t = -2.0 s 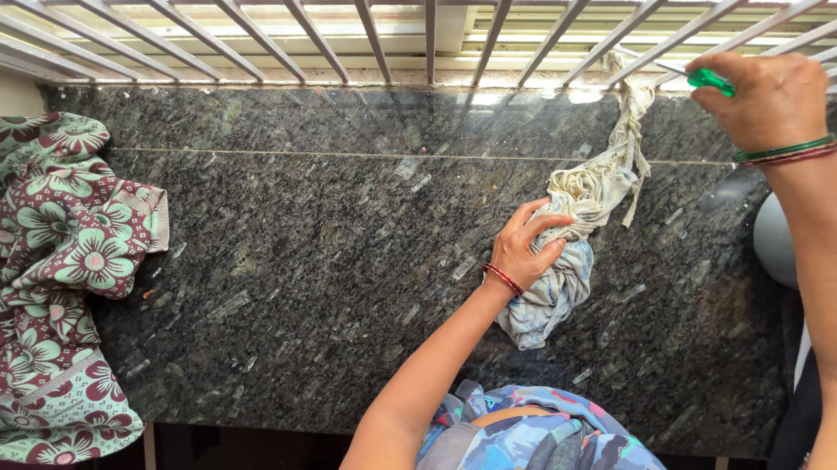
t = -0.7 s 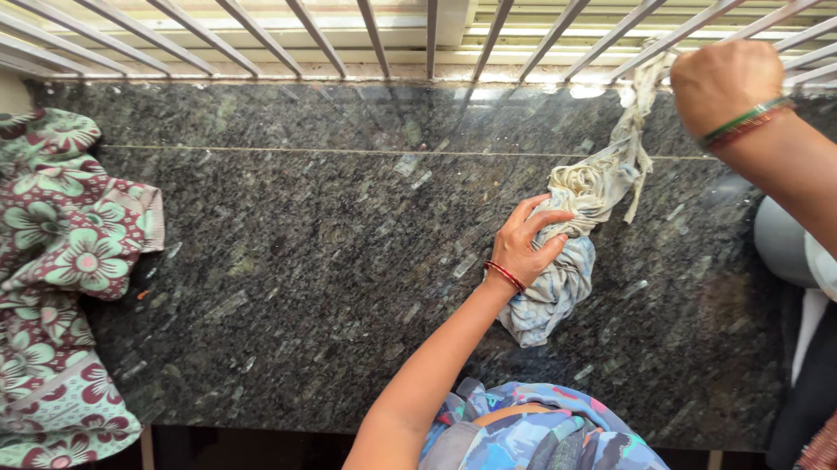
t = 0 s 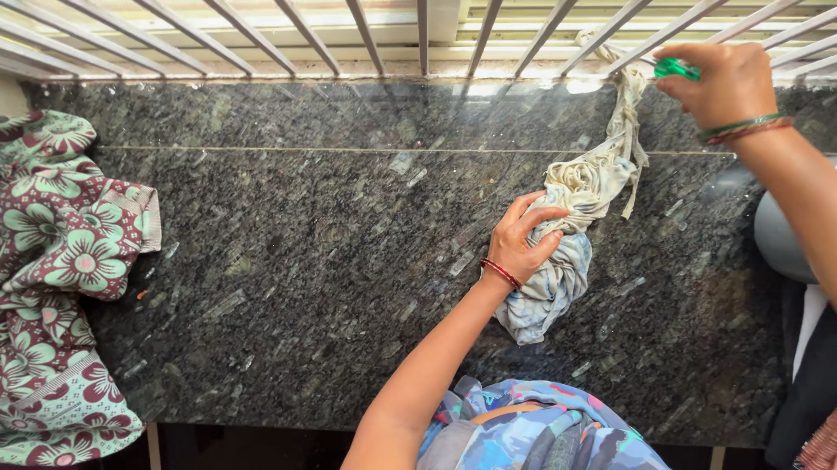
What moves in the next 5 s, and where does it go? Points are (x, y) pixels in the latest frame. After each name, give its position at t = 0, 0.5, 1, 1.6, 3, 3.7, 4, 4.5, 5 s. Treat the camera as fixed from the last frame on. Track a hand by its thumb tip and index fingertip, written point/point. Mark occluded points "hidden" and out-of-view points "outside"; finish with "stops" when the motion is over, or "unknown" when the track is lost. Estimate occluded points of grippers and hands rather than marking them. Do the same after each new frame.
stained white and blue rag: (574, 213) (576, 211) (574, 212) (570, 212) (568, 212) (571, 206) (574, 212) (569, 207) (605, 212)
green-handled screwdriver: (662, 65) (690, 63) (666, 88) hidden hidden (620, 74) (661, 116) (589, 72) (584, 70)
left hand: (558, 234)/(563, 212) (558, 232)/(563, 210) (559, 230)/(564, 209) (558, 231)/(561, 209) (556, 230)/(557, 207) (558, 229)/(558, 206) (562, 231)/(563, 208) (556, 226)/(557, 203) (621, 258)/(633, 217)
right hand: (662, 83)/(668, 62) (686, 85)/(699, 61) (669, 106)/(677, 90) (641, 66)/(654, 71) (612, 78)/(617, 80) (622, 84)/(617, 70) (656, 128)/(652, 108) (603, 78)/(605, 72) (594, 76)/(599, 79)

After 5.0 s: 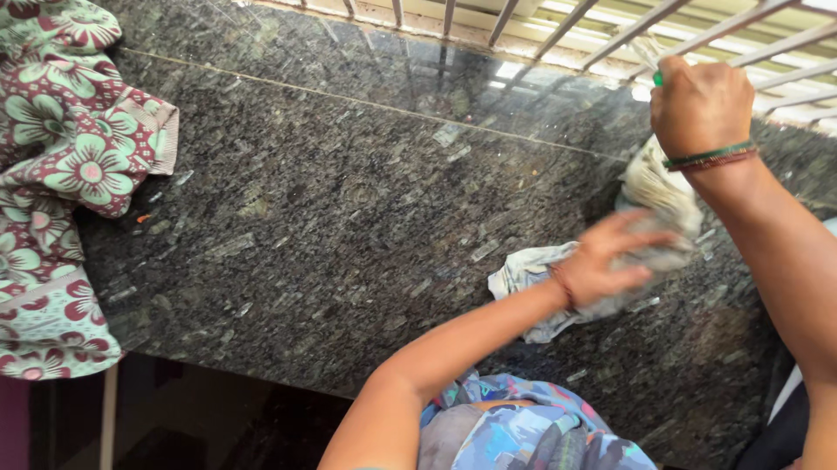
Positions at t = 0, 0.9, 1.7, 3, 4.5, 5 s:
stained white and blue rag: (641, 228) (598, 263) (605, 235) (587, 294) (558, 238) (557, 232)
green-handled screwdriver: (658, 76) (637, 68) (779, 172) (768, 369) (682, 151) (667, 57)
left hand: (644, 278)/(670, 240) (706, 260)/(723, 243) (631, 192)/(617, 142) (506, 253)/(503, 239) (568, 62)/(601, 9) (570, 38)/(597, 8)
right hand: (667, 85)/(670, 88) (638, 84)/(644, 67) (779, 185)/(789, 160) (769, 384)/(775, 366) (678, 164)/(698, 141) (677, 85)/(678, 68)

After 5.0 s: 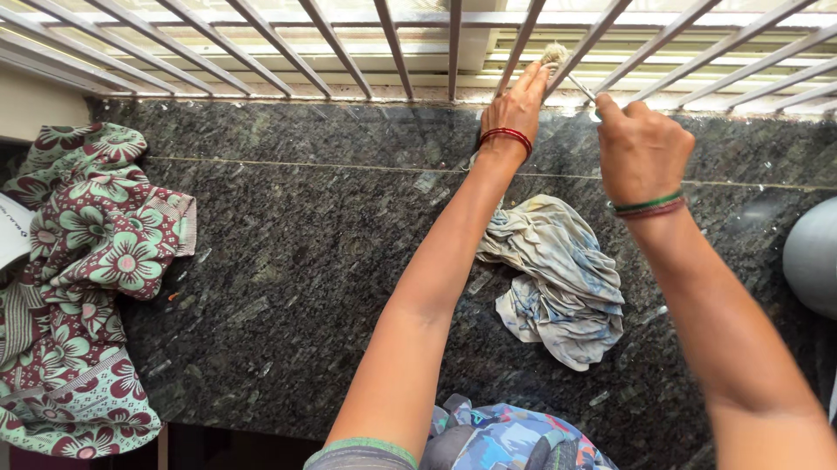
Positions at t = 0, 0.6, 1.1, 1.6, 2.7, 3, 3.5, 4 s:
stained white and blue rag: (552, 261) (547, 267) (544, 261) (549, 259) (546, 264) (537, 265) stops
green-handled screwdriver: (595, 101) (595, 97) (596, 86) (584, 93) (577, 100) (583, 107) (566, 95) (555, 95)
left hand: (525, 94)/(542, 68) (515, 123)/(528, 93) (524, 120)/(524, 92) (510, 124)/(513, 93) (516, 121)/(530, 91) (508, 133)/(508, 102) (509, 121)/(511, 101) (505, 121)/(514, 93)
right hand: (610, 121)/(607, 108) (617, 101)/(603, 97) (597, 96)/(602, 101) (588, 103)/(587, 88) (584, 110)/(583, 97) (589, 118)/(589, 103) (568, 103)/(572, 87) (559, 106)/(555, 90)

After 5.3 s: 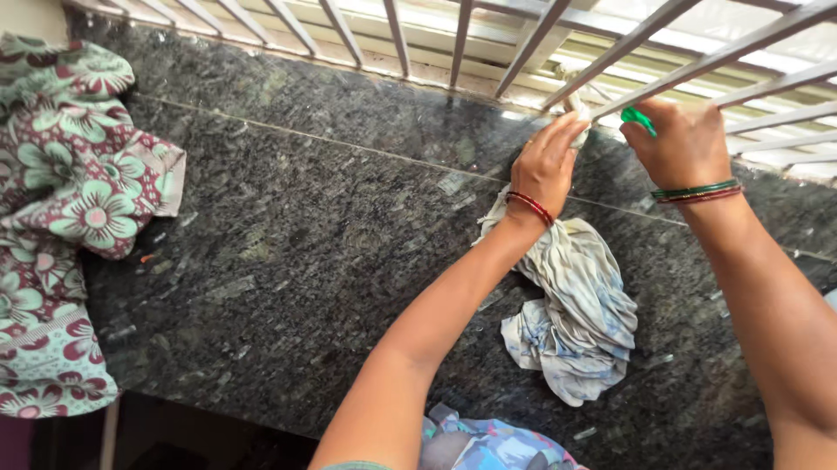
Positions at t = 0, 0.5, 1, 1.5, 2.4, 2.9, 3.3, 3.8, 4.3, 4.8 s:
stained white and blue rag: (573, 285) (571, 290) (572, 287) (569, 285) (558, 289) (569, 330) (568, 316) (570, 311) (579, 309) (582, 315)
green-handled screwdriver: (628, 114) (713, 192) (614, 122) (589, 106) (677, 274) (661, 360) (656, 373) (657, 381) (659, 349) (645, 347)
left hand: (569, 149)/(581, 119) (567, 142)/(580, 117) (561, 139)/(575, 116) (563, 142)/(563, 125) (556, 173)/(562, 164) (546, 318)/(548, 305) (556, 248)/(533, 230) (542, 240)/(550, 235) (597, 345)/(603, 336) (602, 361)/(605, 354)
right hand: (623, 123)/(631, 110) (702, 204)/(719, 187) (611, 151)/(625, 136) (585, 115)/(587, 95) (671, 291)/(680, 258) (658, 378)/(666, 347) (653, 390)/(660, 360) (656, 396)/(669, 364) (625, 371)/(678, 336) (610, 368)/(679, 339)

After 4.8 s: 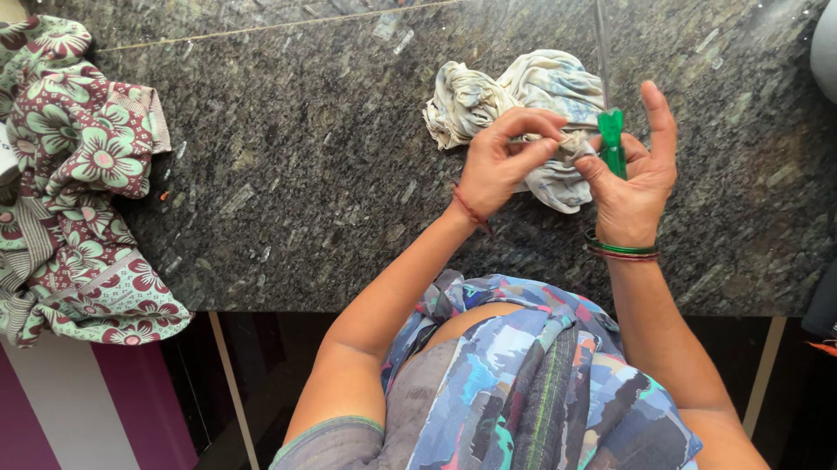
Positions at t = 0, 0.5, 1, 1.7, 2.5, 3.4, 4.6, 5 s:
stained white and blue rag: (526, 104) (526, 126) (545, 148) (556, 103) (551, 99) (536, 99) (552, 57) (554, 63)
green-handled screwdriver: (609, 117) (630, 115) (788, 116) outside outside outside outside outside
left hand: (551, 142)/(555, 135) (353, 363)/(334, 348) (536, 152)/(564, 133) outside (586, 7)/outside outside outside (461, 36)/(468, 27)
right hand: (574, 156)/(648, 95) (598, 149)/(656, 88) (713, 133)/(811, 92) (718, 14)/outside outside outside outside outside

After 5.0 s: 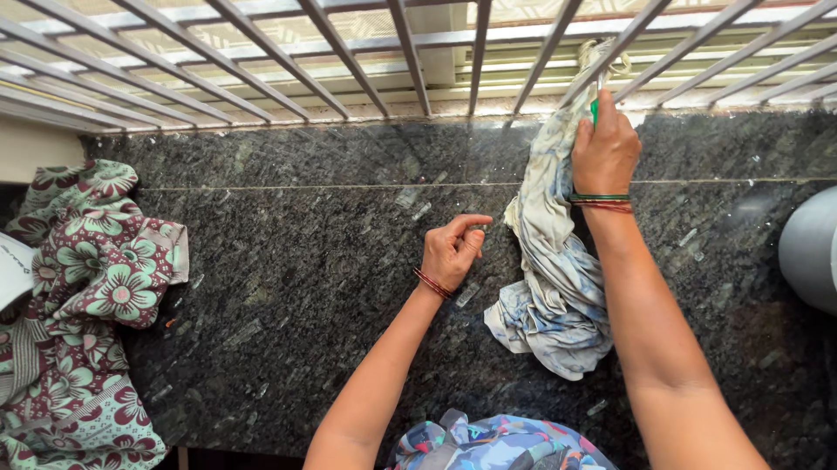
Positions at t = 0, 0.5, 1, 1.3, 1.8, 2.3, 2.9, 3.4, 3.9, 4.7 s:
green-handled screwdriver: (596, 104) (617, 130) (585, 105) (607, 75) (582, 102) (575, 101) (598, 166) (585, 103) (604, 119) (574, 90)
left hand: (482, 227)/(487, 218) (482, 230)/(487, 221) (478, 228)/(483, 222) (475, 224)/(481, 218) (486, 217)/(486, 209) (535, 232)/(542, 205) (534, 221)/(535, 198) stops
right hand: (585, 119)/(600, 88) (612, 145)/(619, 116) (584, 114)/(584, 86) (598, 109)/(607, 78) (577, 110)/(579, 88) (578, 110)/(581, 89) (591, 176)/(599, 146) (582, 114)/(581, 88) (602, 129)/(599, 106) (573, 99)/(570, 80)

